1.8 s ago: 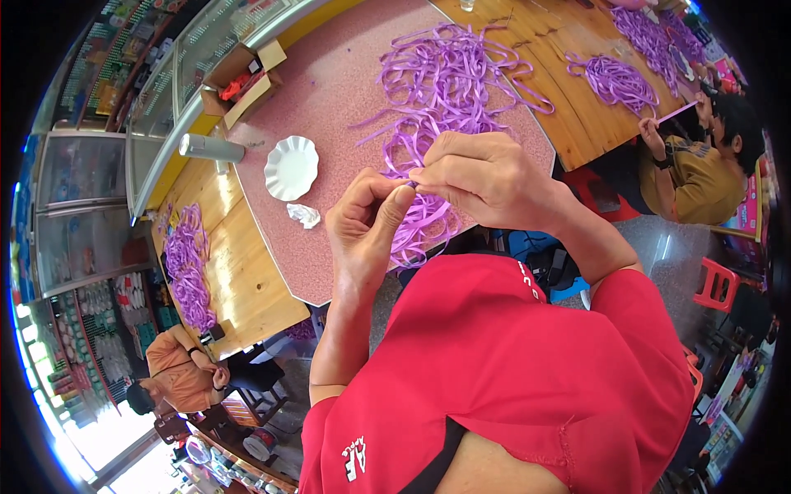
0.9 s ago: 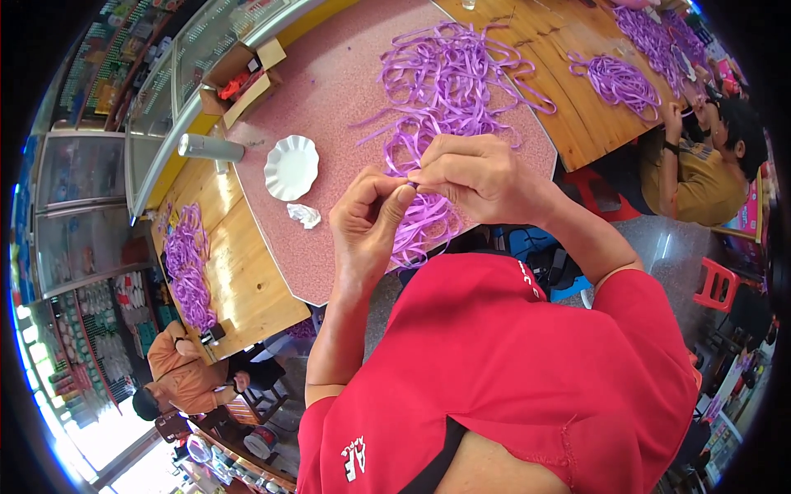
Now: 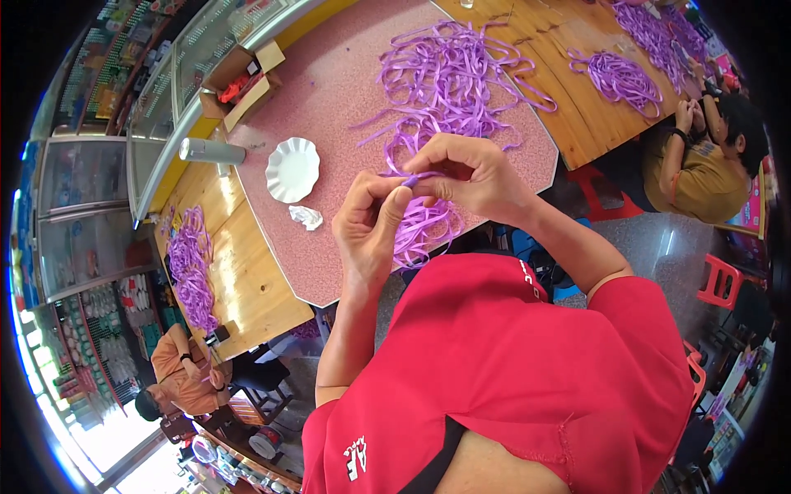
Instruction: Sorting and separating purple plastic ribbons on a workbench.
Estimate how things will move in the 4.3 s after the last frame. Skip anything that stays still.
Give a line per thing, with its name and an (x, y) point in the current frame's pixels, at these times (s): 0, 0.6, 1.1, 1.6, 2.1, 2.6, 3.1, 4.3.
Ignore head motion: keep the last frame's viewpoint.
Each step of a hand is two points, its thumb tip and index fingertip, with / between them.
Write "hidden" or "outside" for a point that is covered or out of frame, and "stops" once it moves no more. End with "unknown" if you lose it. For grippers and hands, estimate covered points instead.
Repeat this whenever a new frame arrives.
purple plastic ribbon: (412, 180) (419, 194) (418, 198) (413, 210) (415, 218) (419, 205) (409, 196) (416, 212)
left hand: (406, 190)/(407, 189) (419, 202)/(410, 192) (422, 202)/(411, 194) (415, 209)/(404, 204) (427, 219)/(405, 208) (424, 206)/(411, 209) (391, 191)/(413, 197) (412, 218)/(409, 206)
right hand: (421, 190)/(412, 174) (434, 199)/(426, 186) (432, 205)/(422, 191) (427, 221)/(416, 199) (431, 226)/(419, 206) (435, 205)/(430, 198) (424, 199)/(418, 184) (426, 225)/(424, 202)

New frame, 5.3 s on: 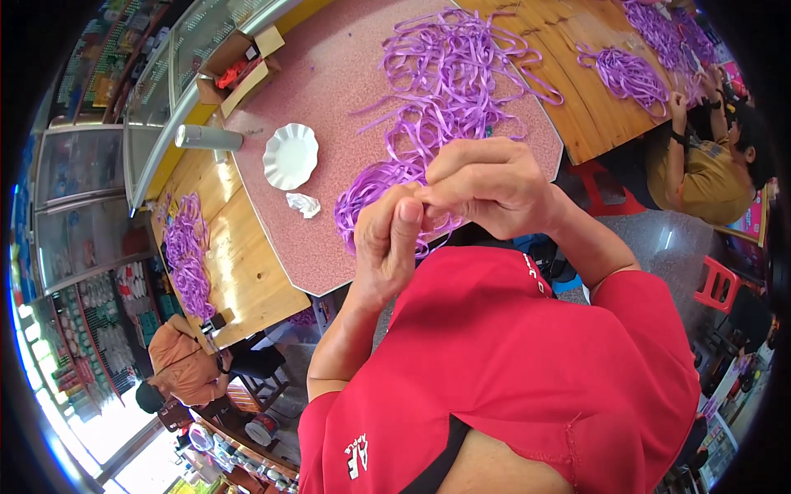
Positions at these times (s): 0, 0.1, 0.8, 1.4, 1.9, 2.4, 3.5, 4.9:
purple plastic ribbon: (426, 210) (420, 203) (424, 204) (425, 212) (429, 220) (422, 203) (417, 220) (410, 218)
left hand: (411, 197)/(426, 212) (406, 190)/(425, 206) (424, 210)/(413, 201) (434, 218)/(419, 203) (439, 223)/(427, 212) (411, 192)/(426, 199) (417, 225)/(412, 213) (420, 229)/(415, 210)
right hand: (436, 213)/(430, 203) (432, 205)/(424, 194) (434, 217)/(429, 193) (441, 220)/(431, 202) (443, 227)/(444, 211) (433, 203)/(428, 191) (433, 228)/(429, 208) (424, 222)/(416, 205)

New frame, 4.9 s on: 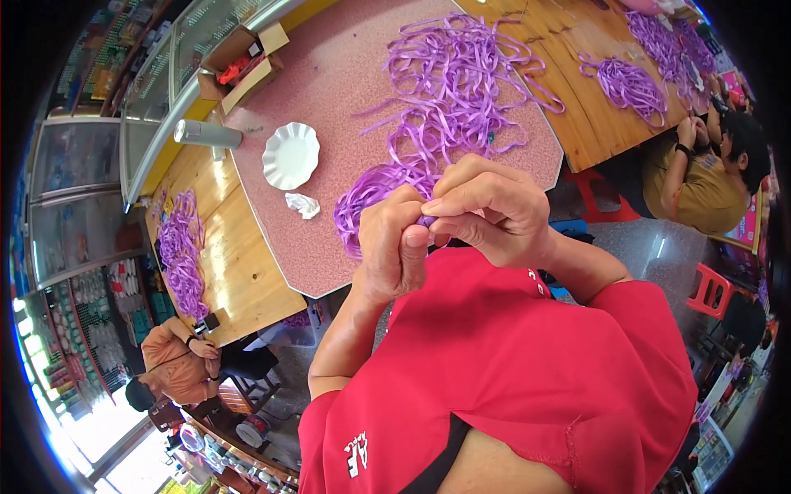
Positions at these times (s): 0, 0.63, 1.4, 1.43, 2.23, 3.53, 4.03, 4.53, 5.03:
purple plastic ribbon: (426, 221) (427, 223) (420, 209) (421, 212) (412, 193) (423, 218) (416, 212) (414, 213) (418, 206)
left hand: (436, 233)/(430, 213) (434, 228)/(423, 216) (418, 207)/(416, 202) (419, 210)/(418, 204) (393, 194)/(417, 198) (413, 216)/(419, 210) (397, 214)/(408, 205) (396, 211)/(411, 207) (410, 204)/(409, 199)
right hand: (441, 225)/(434, 209) (437, 237)/(436, 219) (434, 214)/(429, 194) (434, 219)/(430, 200) (422, 204)/(424, 187) (435, 220)/(437, 213) (430, 227)/(416, 204) (426, 220)/(421, 207) (433, 218)/(427, 199)

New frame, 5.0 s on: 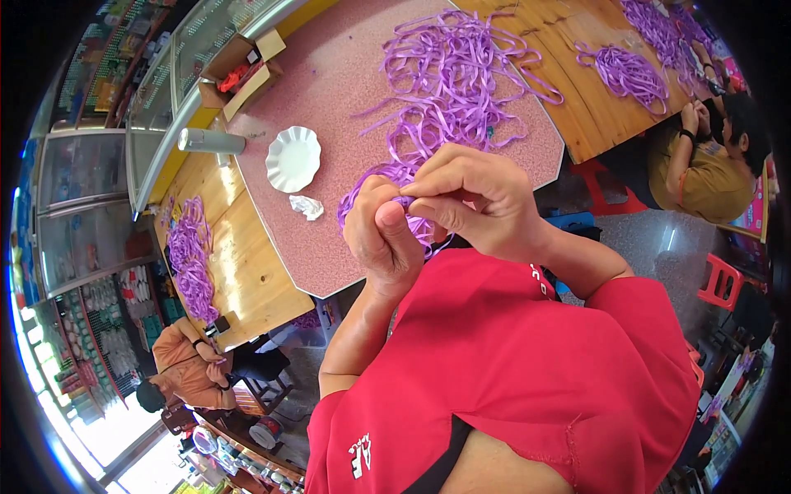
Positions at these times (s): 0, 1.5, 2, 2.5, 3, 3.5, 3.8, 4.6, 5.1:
purple plastic ribbon: (404, 201) (400, 183) (391, 180) (397, 195) (396, 175) (400, 185) (401, 192) (413, 206) (413, 184)
left hand: (394, 200)/(397, 195) (380, 176)/(408, 184) (357, 174)/(395, 178) (385, 188)/(396, 196) (375, 167)/(401, 183) (386, 187)/(398, 186) (387, 192)/(397, 191) (390, 200)/(417, 208) (388, 187)/(415, 190)
right hand: (419, 213)/(411, 194) (408, 186)/(401, 175) (408, 188)/(397, 175) (409, 200)/(404, 188) (408, 183)/(400, 168) (414, 193)/(405, 178) (417, 197)/(409, 179) (422, 211)/(416, 197) (428, 191)/(420, 175)

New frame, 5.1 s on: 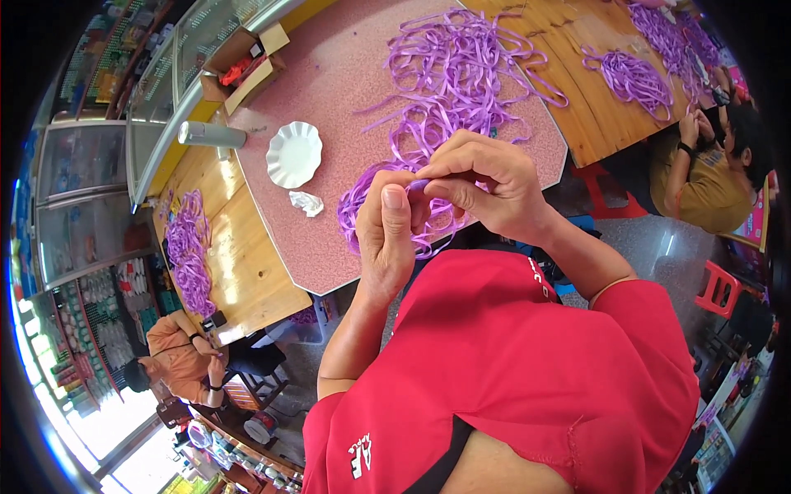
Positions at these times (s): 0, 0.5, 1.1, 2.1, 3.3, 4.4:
purple plastic ribbon: hidden hidden (487, 159) (436, 111) (428, 74) (414, 142)
left hand: (393, 187)/(420, 191) (420, 196)/(410, 189) (342, 208)/(333, 198) (398, 266)/(394, 256) (400, 121)/(411, 131) (321, 165)/(304, 165)
right hand: (433, 192)/(426, 177) (439, 197)/(428, 179) (478, 129)/(475, 122) (438, 96)/(440, 83) (480, 46)/(476, 43) (425, 141)/(428, 137)

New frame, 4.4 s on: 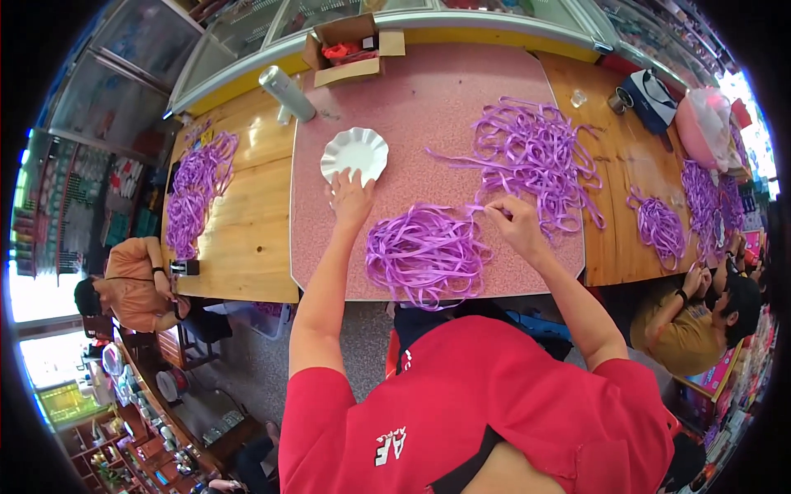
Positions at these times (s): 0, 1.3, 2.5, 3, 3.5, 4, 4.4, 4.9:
purple plastic ribbon: (476, 210) (477, 207) (474, 226) (481, 230) (477, 234) (482, 226) (483, 215) (480, 215)
left hand: (374, 183)/(358, 174) (470, 206)/(467, 210) (469, 217)/(469, 229) (469, 235)/(464, 231) (473, 227)/(476, 224) (470, 208)/(480, 213) (477, 221)/(479, 211) (475, 217)/(469, 216)
right hand: (486, 214)/(490, 211) (484, 209)/(482, 208) (489, 231)/(487, 225) (490, 211)/(482, 207) (484, 210)/(478, 220) (488, 228)/(493, 223) (489, 226)/(495, 218) (492, 221)/(494, 215)

